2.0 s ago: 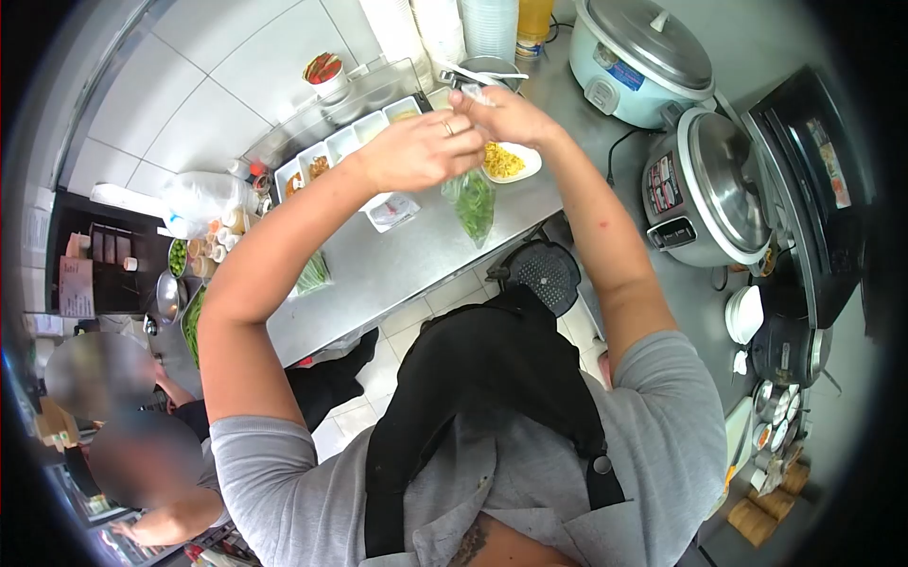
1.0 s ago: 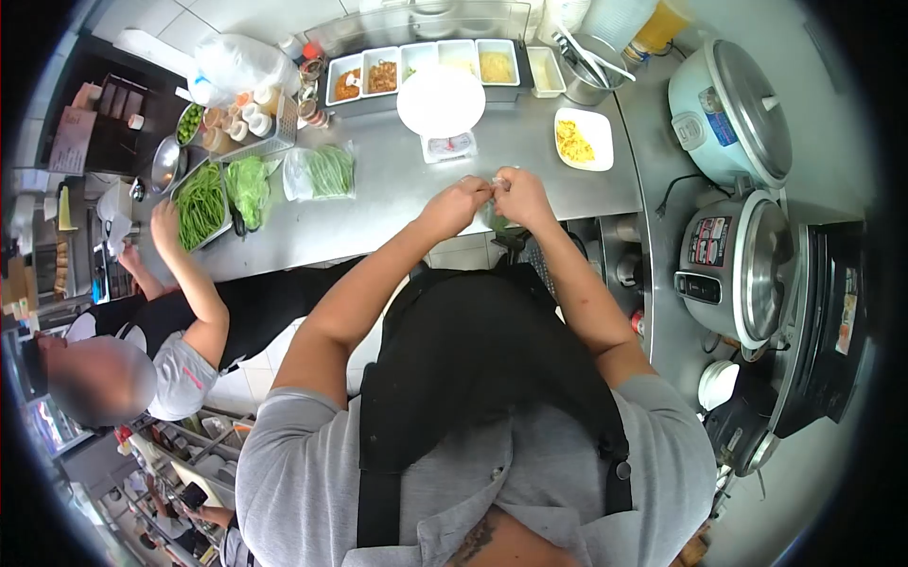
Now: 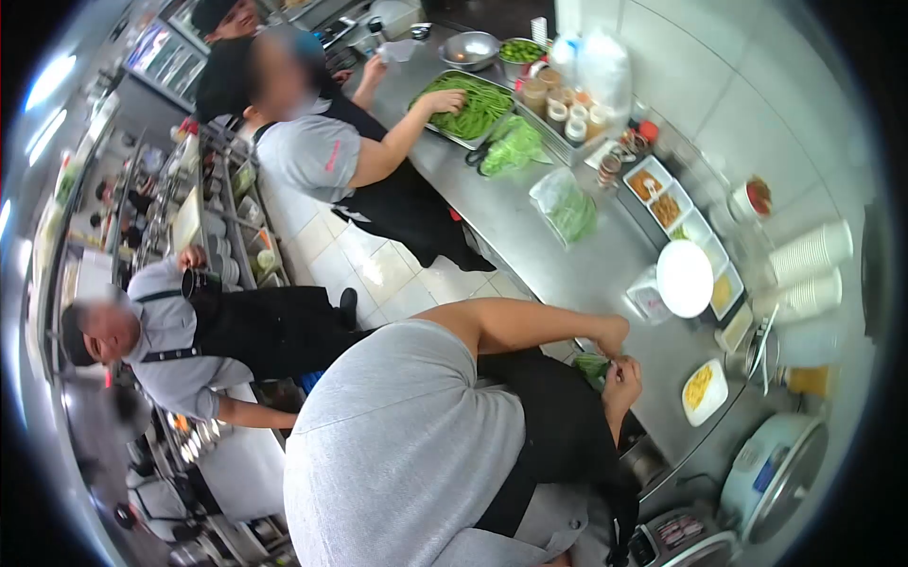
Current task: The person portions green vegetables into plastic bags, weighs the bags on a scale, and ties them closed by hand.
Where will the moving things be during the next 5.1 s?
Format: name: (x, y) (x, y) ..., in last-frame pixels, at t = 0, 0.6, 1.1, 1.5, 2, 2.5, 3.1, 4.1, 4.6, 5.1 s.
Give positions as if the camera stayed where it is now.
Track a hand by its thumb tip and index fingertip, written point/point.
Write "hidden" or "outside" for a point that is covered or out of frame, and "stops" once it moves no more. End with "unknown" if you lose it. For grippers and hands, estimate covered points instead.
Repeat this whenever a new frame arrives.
clear plastic bag of green beans: (590, 367) (593, 356) (591, 341) (575, 321) (571, 329) (587, 336) (589, 325) (589, 325) (520, 227) (507, 158)
left hand: (611, 366)/(603, 356) (613, 338)/(609, 340) (591, 320)/(594, 324) (580, 293)/(580, 293) (586, 293)/(589, 293) (603, 309)/(609, 309) (608, 308)/(611, 308) (610, 300)/(599, 305) (526, 187)/(521, 204) (552, 188)/(546, 190)
right hand: (615, 365)/(616, 359) (609, 347)/(609, 339) (604, 321)/(610, 304) (579, 294)/(583, 285) (591, 297)/(595, 296) (609, 313)/(608, 309) (612, 313)/(610, 311) (608, 313)/(609, 308) (541, 267)/(544, 241) (552, 325)/(551, 312)

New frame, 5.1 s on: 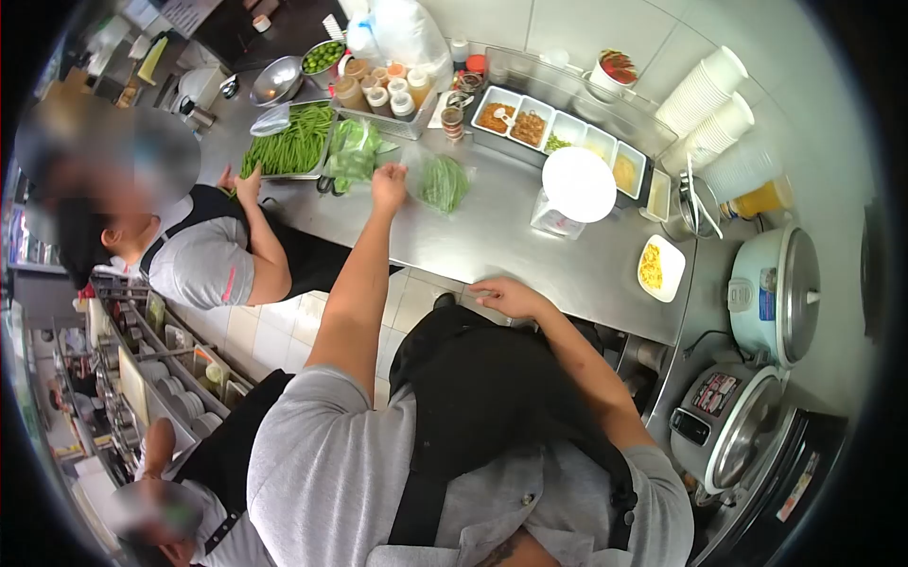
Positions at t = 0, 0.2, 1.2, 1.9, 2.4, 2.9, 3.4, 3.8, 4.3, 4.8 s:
clear plastic bag of green beans: (441, 181) (444, 180) (505, 251) (521, 260) (527, 260) (524, 272) (533, 242) (583, 171) (577, 181) (577, 180)
left hand: (408, 173)/(404, 178) (425, 164)/(425, 165) (507, 259)/(499, 257) (511, 266)/(505, 267) (516, 274)/(503, 262) (531, 270)/(532, 260) (600, 205)/(604, 199) (565, 166)/(566, 155) (490, 237)/(490, 239) (490, 256)/(486, 254)
right hand: (477, 303)/(469, 291) (495, 294)/(489, 281) (529, 263)/(527, 259) (544, 270)/(542, 261) (564, 272)/(558, 262) (562, 272)/(558, 259) (562, 227)/(568, 209) (627, 174)/(622, 163) (621, 182)/(617, 175) (621, 199)/(620, 201)

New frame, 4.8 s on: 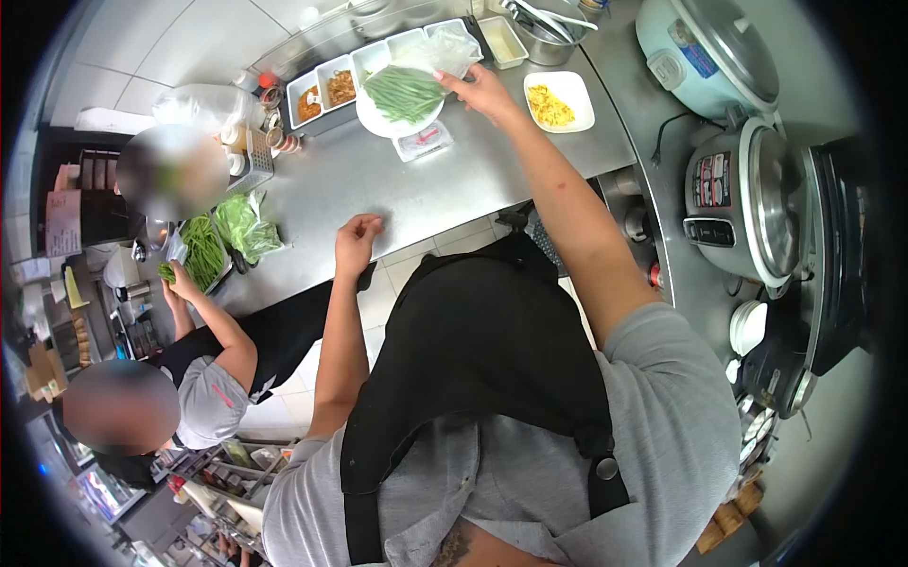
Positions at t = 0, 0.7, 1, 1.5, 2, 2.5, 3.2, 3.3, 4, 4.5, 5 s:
clear plastic bag of green beans: (404, 94) (404, 92) (339, 131) (326, 257) (307, 249) (290, 254) (299, 260) (298, 260) (298, 266) (294, 267) (330, 218)
small bunch of green beans: hidden hidden hidden hidden hidden hidden hidden hidden hidden (201, 253) (273, 159)
left hand: (377, 221)/(377, 221) (385, 214)/(382, 215) (286, 188)/(313, 182) (291, 253)/(306, 254) (306, 255)/(318, 260) (308, 274)/(309, 280) (308, 273)/(308, 280) (307, 273)/(308, 280) (291, 270)/(293, 276) (277, 263)/(281, 263) (304, 198)/(310, 201)
right hand: (437, 78)/(450, 78) (425, 51)/(427, 53) (314, 121)/(301, 119) (315, 244)/(313, 237) (211, 257)/(215, 250) (189, 240)/(189, 248) (208, 242)/(210, 240) (211, 240)/(212, 238) (209, 252)/(209, 252) (196, 251)/(195, 251) (270, 160)/(266, 163)

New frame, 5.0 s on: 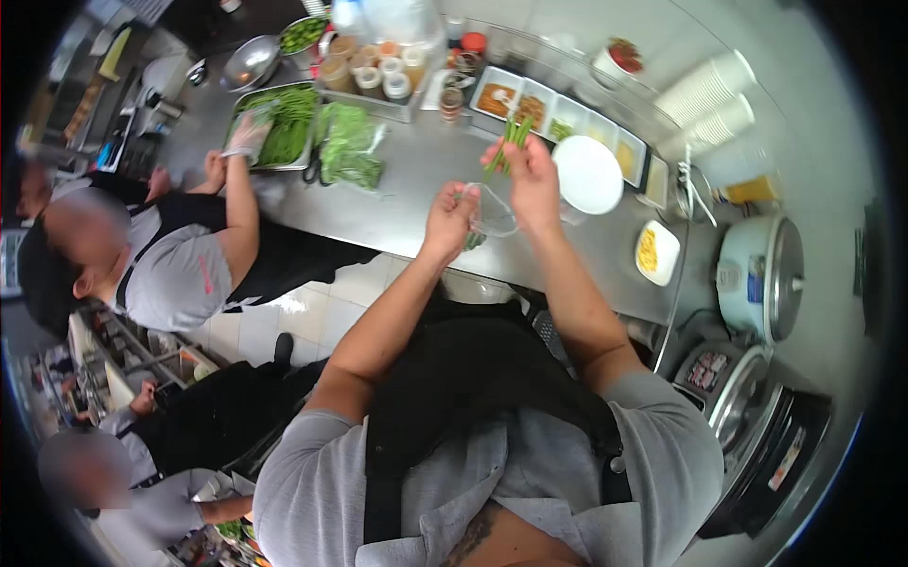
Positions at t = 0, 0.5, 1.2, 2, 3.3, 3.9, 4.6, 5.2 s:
clear plastic bag of green beans: (484, 223) (533, 209) (521, 212) (575, 237) (602, 181) (613, 191) (594, 179) (505, 274)
small bunch of green beans: (508, 145) (521, 212) hidden hidden hidden hidden hidden hidden
left hand: (477, 188)/(475, 193) (523, 198)/(517, 202) (524, 216)/(517, 218) (586, 218)/(578, 224) (503, 246)/(500, 244) (556, 225)/(541, 223) (646, 178)/(636, 173) (520, 241)/(518, 235)
right hand: (506, 144)/(496, 140) (525, 224)/(526, 221) (511, 226)/(511, 228) (549, 254)/(582, 214) (637, 173)/(625, 169) (655, 219)/(646, 200) (656, 253)/(651, 233) (542, 254)/(540, 234)

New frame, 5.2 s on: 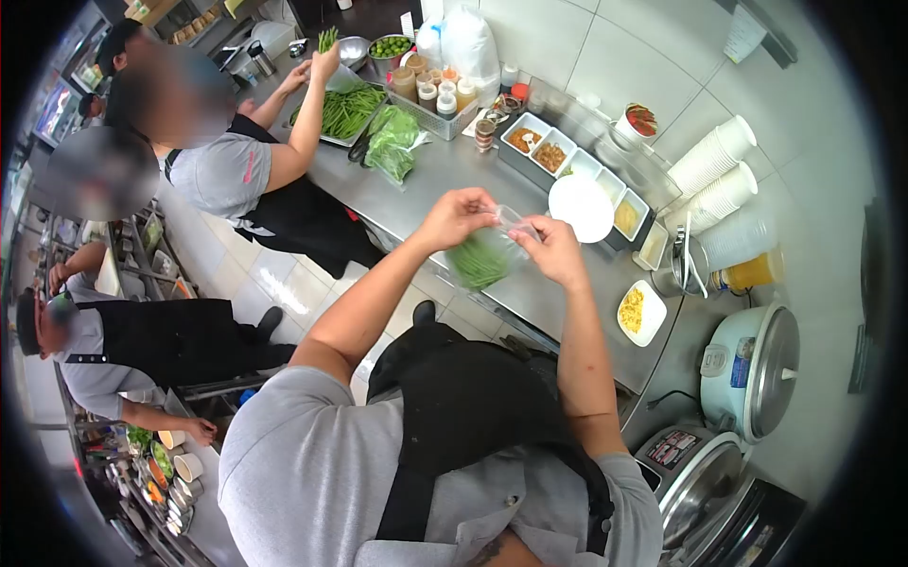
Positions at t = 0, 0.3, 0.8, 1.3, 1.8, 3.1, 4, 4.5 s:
clear plastic bag of green beans: (480, 258) (476, 248) (503, 273) (528, 288) (527, 292) (529, 322) (629, 296) (632, 248)
left hand: (496, 221)/(495, 215) (464, 240)/(472, 224) (516, 266)/(519, 259) (529, 308)/(551, 268) (544, 312)/(552, 300) (551, 320)/(559, 316) (603, 298)/(620, 308) (645, 233)/(667, 238)
right hand: (511, 236)/(516, 223) (491, 241)/(489, 230) (488, 289)/(502, 253) (537, 275)/(544, 275) (539, 283)/(541, 284) (537, 282)/(546, 286) (643, 248)/(642, 258) (665, 196)/(652, 222)

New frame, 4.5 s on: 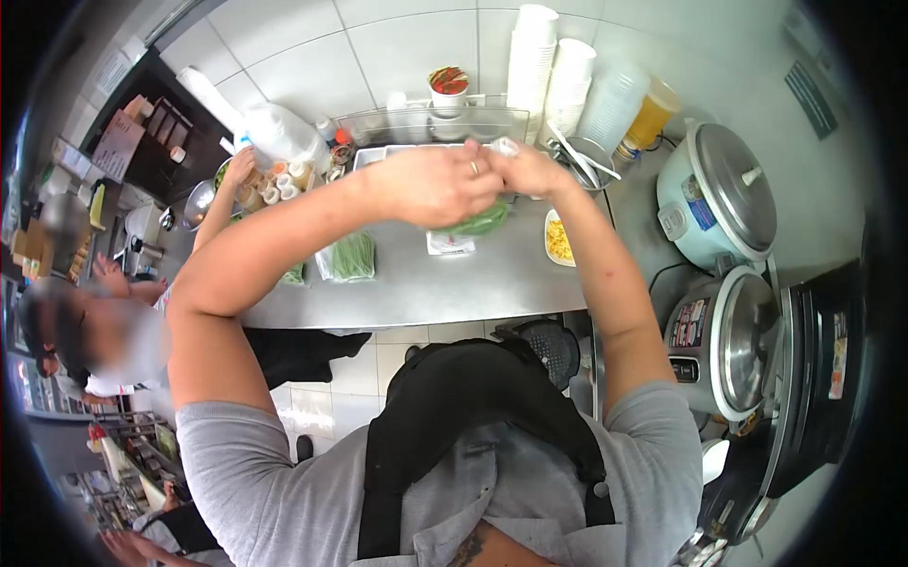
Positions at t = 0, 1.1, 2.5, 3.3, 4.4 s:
clear plastic bag of green beans: (480, 214) (467, 334) (435, 317) (429, 319) (427, 309)
left hand: (464, 202)/(488, 189) (451, 335)/(454, 331) (428, 294)/(427, 298) (418, 306)/(421, 304) (423, 286)/(424, 283)
right hand: (469, 149)/(481, 178) (462, 321)/(462, 325) (433, 305)/(423, 300) (417, 305)/(412, 303) (424, 284)/(425, 278)

